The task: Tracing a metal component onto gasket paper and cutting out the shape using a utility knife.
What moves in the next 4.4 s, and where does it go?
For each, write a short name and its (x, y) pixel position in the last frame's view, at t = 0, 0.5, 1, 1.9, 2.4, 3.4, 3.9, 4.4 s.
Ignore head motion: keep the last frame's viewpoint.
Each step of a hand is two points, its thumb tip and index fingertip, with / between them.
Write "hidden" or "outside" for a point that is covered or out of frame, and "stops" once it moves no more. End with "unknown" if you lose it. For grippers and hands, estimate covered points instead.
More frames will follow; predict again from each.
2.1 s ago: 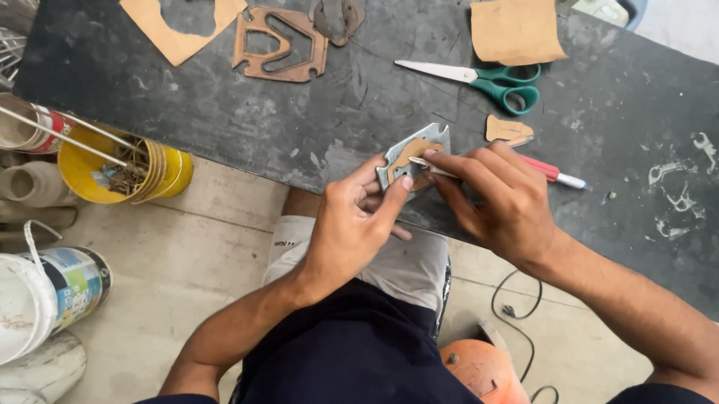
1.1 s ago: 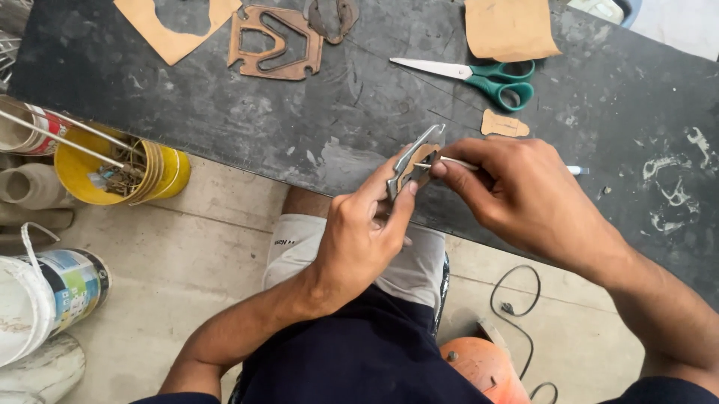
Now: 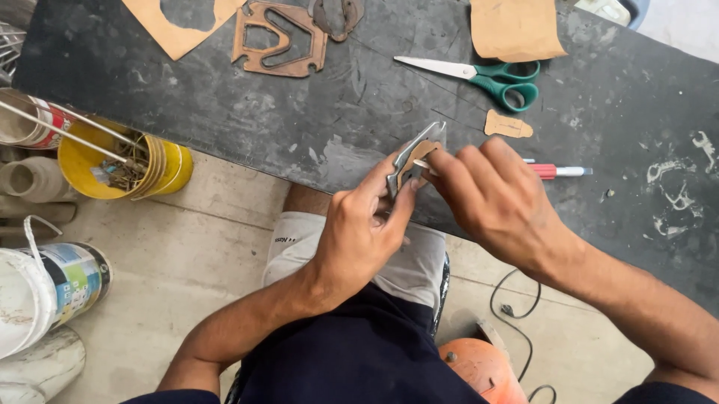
grey metal valve plate: (415, 158) (416, 162) (415, 163) (412, 157) (412, 159) (412, 160) (414, 159) (419, 178)
tan paper gasket cutout: (418, 159) (421, 161) (422, 161) (415, 158) (415, 159) (415, 160) (420, 158) (428, 186)
white pen cap: (426, 166) (447, 166) (432, 169) (420, 162) (429, 167) (418, 163) (417, 165) (428, 192)
left hand: (416, 188)/(413, 149) (417, 191)/(414, 146) (416, 193)/(413, 147) (411, 186)/(412, 152) (408, 186)/(411, 150) (414, 188)/(416, 159) (406, 171)/(412, 145) (407, 202)/(405, 172)
right hand: (433, 170)/(435, 151) (437, 172)/(442, 187) (436, 180)/(435, 166) (427, 170)/(436, 167) (415, 177)/(442, 159) (441, 164)/(436, 173) (443, 177)/(430, 171) (433, 202)/(449, 203)

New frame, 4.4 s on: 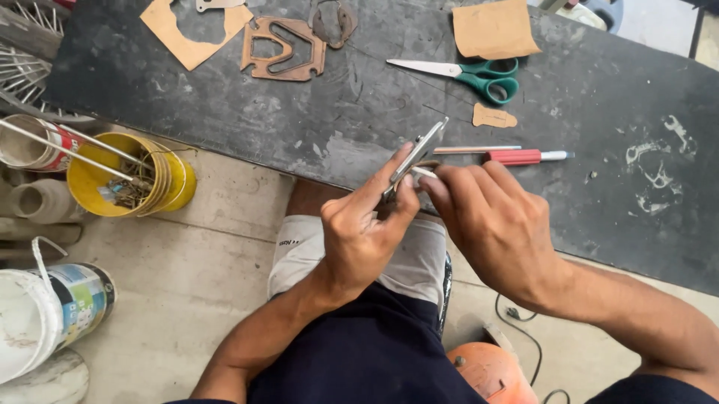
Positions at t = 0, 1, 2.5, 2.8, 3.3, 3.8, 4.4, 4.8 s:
grey metal valve plate: (416, 157) (396, 162) (394, 162) (393, 160) (396, 174) (396, 175) (390, 175) (392, 184)
tan paper gasket cutout: (425, 164) hidden (399, 164) (401, 163) (400, 179) (402, 176) (403, 175) (384, 174)
white pen cap: (425, 172) (414, 172) (406, 178) (393, 177) (489, 147) (407, 187) (390, 187) (397, 198)
left hand: (406, 181)/(403, 151) (390, 182)/(383, 154) (385, 184)/(385, 157) (387, 188)/(378, 156) (379, 181)/(388, 203) (382, 188)/(399, 174) (384, 202)/(374, 172) (389, 207)/(382, 181)
right hand: (430, 179)/(445, 181) (410, 177)/(424, 171) (396, 185)/(416, 177) (407, 181)/(433, 209) (490, 157)/(480, 151) (420, 200)/(431, 184) (410, 197)/(408, 190) (410, 213)/(405, 205)

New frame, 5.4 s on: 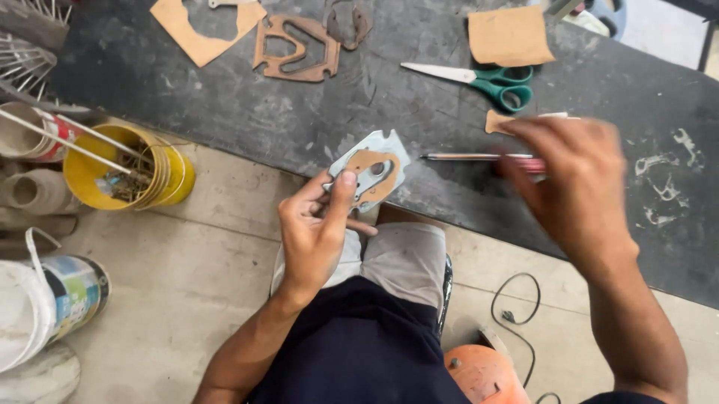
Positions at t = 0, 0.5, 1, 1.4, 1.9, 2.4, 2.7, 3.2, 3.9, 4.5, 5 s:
grey metal valve plate: (368, 171) (376, 170) (373, 174) (374, 177) (376, 172) (382, 179) (380, 179) (387, 181) (398, 198) (403, 203) (421, 205)
tan paper gasket cutout: (371, 176) (381, 177) (386, 173) (383, 175) (381, 178) (388, 185) (385, 184) (387, 190) (389, 221) (411, 215) (426, 211)
orange ballpoint pen: (475, 156) (429, 196) (428, 205) (386, 198) (449, 221) (452, 171) (453, 167) (446, 192) (455, 243) (484, 199) (483, 205)
left hand: (349, 175)/(365, 173) (360, 190)/(358, 162) (373, 201)/(362, 174) (377, 200)/(361, 174) (365, 193)/(361, 161) (362, 185)/(381, 195) (359, 187)/(379, 193) (365, 197)/(373, 170) (373, 211)/(388, 186) (392, 231)/(393, 195) (397, 226)/(406, 195)
right hand: (497, 160)/(503, 125) (429, 199)/(429, 185) (418, 203)/(404, 190) (406, 213)/(404, 191) (419, 200)/(429, 187) (419, 178)/(426, 152) (422, 173)/(428, 154) (410, 205)/(422, 199) (412, 241)/(427, 231) (422, 227)/(437, 182) (417, 223)/(439, 207)

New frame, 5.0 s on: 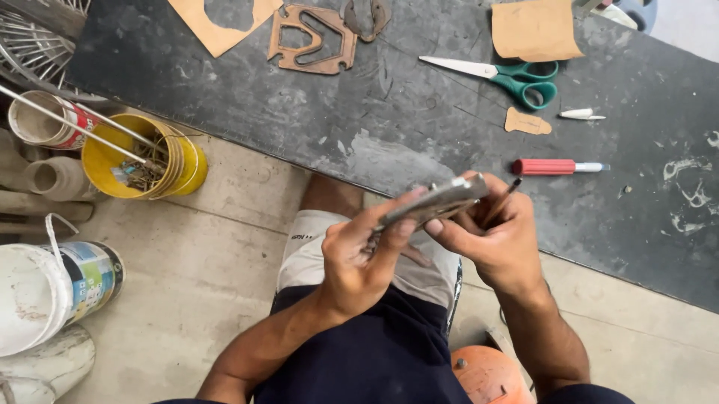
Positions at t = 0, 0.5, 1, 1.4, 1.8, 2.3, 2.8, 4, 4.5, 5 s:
grey metal valve plate: (433, 204) (427, 189) (436, 185) (435, 185) (441, 190) (441, 190) (437, 188) (437, 185) (439, 185) (443, 187)
tan paper gasket cutout: (438, 211) (426, 194) (435, 190) (433, 191) (438, 194) (438, 195) (435, 192) (435, 189) (436, 190) (442, 190)
orange ballpoint pen: (498, 206) (485, 201) (507, 195) (515, 206) (516, 206) (517, 205) (511, 201) (509, 198) (511, 198) (509, 210)
left hand: (408, 226)/(418, 194) (404, 189)/(409, 182) (420, 192)/(416, 190) (421, 190)/(415, 190) (428, 197)/(420, 197) (426, 200)/(416, 193) (431, 198)/(432, 194) (425, 196)/(428, 188) (427, 198)/(428, 194) (433, 197)/(434, 191)
right hand: (428, 223)/(451, 207) (413, 210)/(429, 186) (444, 200)/(452, 177) (455, 201)/(458, 166) (458, 199)/(465, 170) (456, 199)/(465, 173) (454, 196)/(462, 169) (452, 194)/(455, 166) (454, 191)/(460, 166) (516, 206)/(533, 155)

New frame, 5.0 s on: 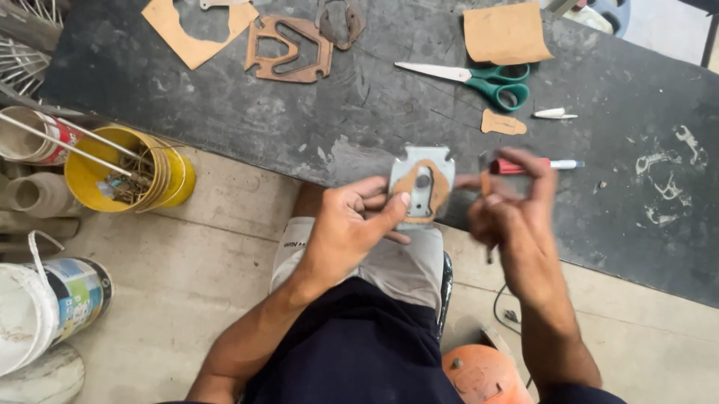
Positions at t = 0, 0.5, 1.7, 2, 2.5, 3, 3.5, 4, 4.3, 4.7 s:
grey metal valve plate: (422, 187) (405, 168) (401, 169) (401, 170) (402, 170) (401, 171) (401, 170) (400, 170) (395, 161) (403, 161)
tan paper gasket cutout: (421, 191) (405, 169) (400, 170) (400, 172) (401, 173) (400, 173) (400, 174) (399, 172) (395, 164) (405, 168)
orange ballpoint pen: (488, 208) (553, 175) (491, 159) (486, 167) (485, 179) (491, 151) (488, 166) (504, 157) (569, 143) (529, 235)
left hand: (412, 198)/(414, 192) (396, 171)/(409, 169) (402, 167)/(399, 187) (403, 167)/(399, 188) (399, 168)/(392, 192) (400, 171)/(402, 180) (402, 170)/(394, 195) (399, 172)/(392, 193) (391, 167)/(391, 185) (396, 181)/(399, 186)
right hand: (493, 204)/(508, 153) (535, 151)/(561, 129) (431, 177)/(431, 167) (427, 181)/(427, 174) (428, 179)/(416, 183) (436, 168)/(433, 161) (430, 176)/(423, 172) (452, 167)/(441, 165) (522, 152)/(482, 153) (482, 221)/(502, 211)

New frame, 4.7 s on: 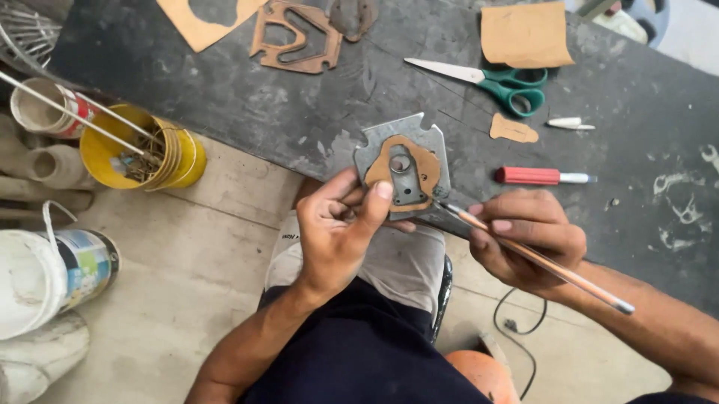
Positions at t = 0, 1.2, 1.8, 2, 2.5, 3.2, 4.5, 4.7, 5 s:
grey metal valve plate: (401, 167) (412, 172) (414, 176) (412, 179) (417, 184) (415, 180) (413, 177) (417, 177) (405, 170)
tan paper gasket cutout: (402, 174) (415, 179) (417, 182) (415, 185) (420, 190) (419, 188) (416, 183) (421, 181) (409, 175)
orange ballpoint pen: (528, 254) (515, 246) (507, 242) (504, 245) (524, 229) (521, 241) (516, 232) stops
left hand: (391, 188)/(396, 192) (406, 195)/(404, 203) (406, 202)/(402, 193) (403, 207)/(398, 195) (412, 211)/(407, 193) (410, 209)/(405, 189) (408, 202)/(407, 192) (413, 200)/(412, 187) (404, 191)/(403, 178)
right hand: (480, 235)/(502, 226) (468, 222)/(478, 213) (460, 218)/(456, 210) (457, 215)/(454, 210) (455, 211)/(453, 200) (462, 212)/(464, 200) (445, 198)/(460, 198) (436, 193)/(452, 198) (439, 191)/(447, 192)

